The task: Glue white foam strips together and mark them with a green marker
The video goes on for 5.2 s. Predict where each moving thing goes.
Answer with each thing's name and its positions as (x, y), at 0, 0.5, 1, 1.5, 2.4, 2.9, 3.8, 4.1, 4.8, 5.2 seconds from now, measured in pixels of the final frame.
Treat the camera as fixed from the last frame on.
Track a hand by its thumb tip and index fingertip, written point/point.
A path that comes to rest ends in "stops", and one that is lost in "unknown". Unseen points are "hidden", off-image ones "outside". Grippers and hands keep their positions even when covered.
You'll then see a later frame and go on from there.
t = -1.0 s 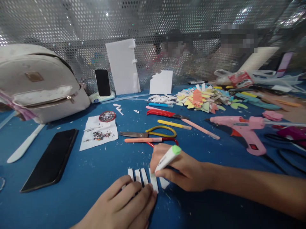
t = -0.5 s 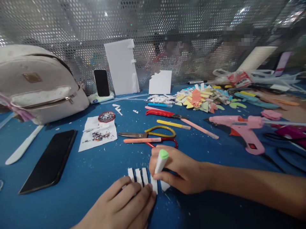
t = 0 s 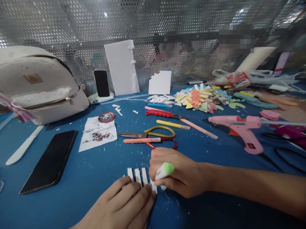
white marker with green ends: (163, 172) (171, 140) (171, 142) (170, 146) (164, 174) (168, 174) (166, 173) (166, 172) (170, 167) (161, 153)
fish-shaped piece of joined foam strips: (144, 180) (144, 180) (145, 182) (145, 186) (142, 187) (144, 186) (144, 185) (143, 183) (147, 185) (148, 187)
left hand: (146, 209)/(156, 194) (142, 194)/(143, 159) (136, 184)/(140, 153) (139, 194)/(138, 156) (140, 201)/(138, 160) (139, 194)/(139, 158) (141, 195)/(140, 158) (138, 190)/(140, 158) (140, 191)/(145, 161) (143, 195)/(147, 172)
right hand: (160, 185)/(158, 186) (160, 147)/(155, 153) (158, 149)/(152, 151) (157, 153)/(150, 155) (155, 189)/(151, 177) (160, 197)/(154, 178) (159, 188)/(154, 177) (157, 184)/(152, 175) (160, 163)/(153, 160) (155, 167)/(156, 168)

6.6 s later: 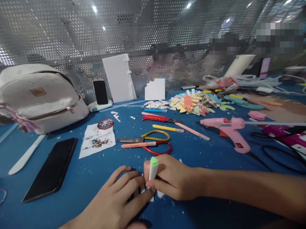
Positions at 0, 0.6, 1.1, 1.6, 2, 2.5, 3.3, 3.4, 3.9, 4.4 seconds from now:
white marker with green ends: (153, 170) (151, 172) (157, 156) (156, 158) (156, 158) (156, 162) (158, 161) stops
right hand: (148, 182)/(151, 186) (146, 183)/(152, 186) (148, 165)/(150, 172) (148, 167)/(149, 173) (149, 169)/(152, 176) (149, 174)/(151, 181) (149, 171)/(152, 178) stops

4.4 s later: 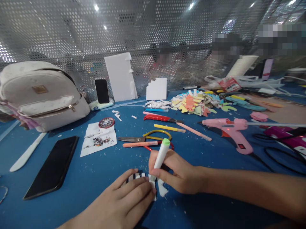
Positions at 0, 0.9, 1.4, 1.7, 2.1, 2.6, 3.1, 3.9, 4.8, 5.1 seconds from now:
white marker with green ends: (160, 159) (159, 159) (160, 159) (160, 159) (159, 159) (160, 159) (159, 160) (159, 170) (157, 171) (153, 171)
left hand: outside/(156, 193) outside/(157, 194) outside/(157, 194) outside/(157, 195) outside/(158, 196) outside/(157, 194) outside/(157, 194) (146, 216)/(158, 206) (149, 214)/(157, 205) (148, 214)/(157, 206)
right hand: (152, 170)/(153, 177) (152, 169)/(153, 176) (151, 170)/(153, 177) (152, 170)/(153, 176) (151, 170)/(153, 176) (151, 170)/(152, 175) (151, 171)/(152, 176) (149, 180)/(159, 185) (150, 183)/(162, 186) (148, 184)/(158, 187)

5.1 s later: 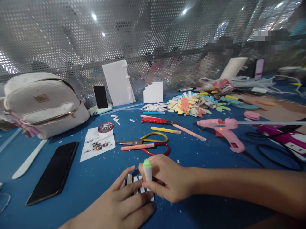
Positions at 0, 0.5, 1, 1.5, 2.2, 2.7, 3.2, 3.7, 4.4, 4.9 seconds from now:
white marker with green ends: (148, 171) (150, 176) (149, 173) (150, 176) (153, 173) (152, 174) (150, 172) (165, 160) (161, 144) (162, 146)
left hand: (144, 213)/(153, 205) (144, 212)/(153, 205) outside/(154, 207) outside/(154, 205) outside/(154, 206) outside/(154, 206) outside/(154, 205) (145, 223)/(154, 205) (140, 204)/(154, 203) (143, 212)/(154, 203)
right hand: (143, 184)/(153, 186) (143, 186)/(150, 188) (143, 184)/(150, 188) (146, 188)/(151, 190) (144, 184)/(151, 189) (145, 185)/(154, 188) (145, 184)/(152, 188) (150, 166)/(153, 173) (157, 149)/(163, 147) (161, 164)/(138, 147)

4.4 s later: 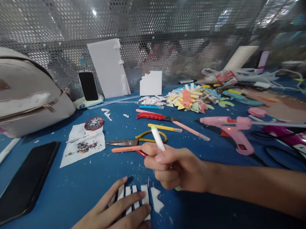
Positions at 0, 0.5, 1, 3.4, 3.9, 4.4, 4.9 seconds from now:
white marker with green ends: (164, 153) (166, 159) (167, 160) (132, 197) (110, 198) (91, 191) (56, 215)
left hand: outside/(152, 222) outside/(151, 225) outside/(149, 223) outside outside outside outside
right hand: (157, 162)/(165, 155) (164, 186)/(132, 160) (173, 194)/(124, 165) (84, 214)/(151, 206) (66, 201)/(131, 200) (28, 219)/(112, 201) unknown

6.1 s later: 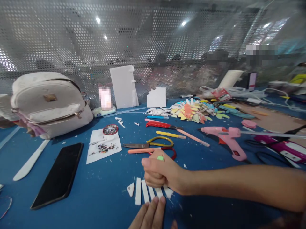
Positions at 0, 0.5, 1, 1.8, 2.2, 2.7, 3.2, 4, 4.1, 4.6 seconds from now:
white marker with green ends: (159, 163) (173, 158) (178, 144) (194, 148) (194, 148) (194, 148) (194, 148) (194, 148) hidden hidden
fish-shaped piece of joined foam strips: (151, 190) (151, 190) (151, 190) (153, 193) (155, 196) (152, 176) (162, 191) stops
right hand: (143, 156)/(169, 170) (155, 156)/(180, 173) (173, 147)/(161, 140) (176, 210)/(165, 185) (176, 197)/(167, 187) (170, 170)/(164, 168) (188, 188)/(171, 189) (173, 157)/(155, 152) (175, 154)/(151, 144) (188, 144)/(171, 131)

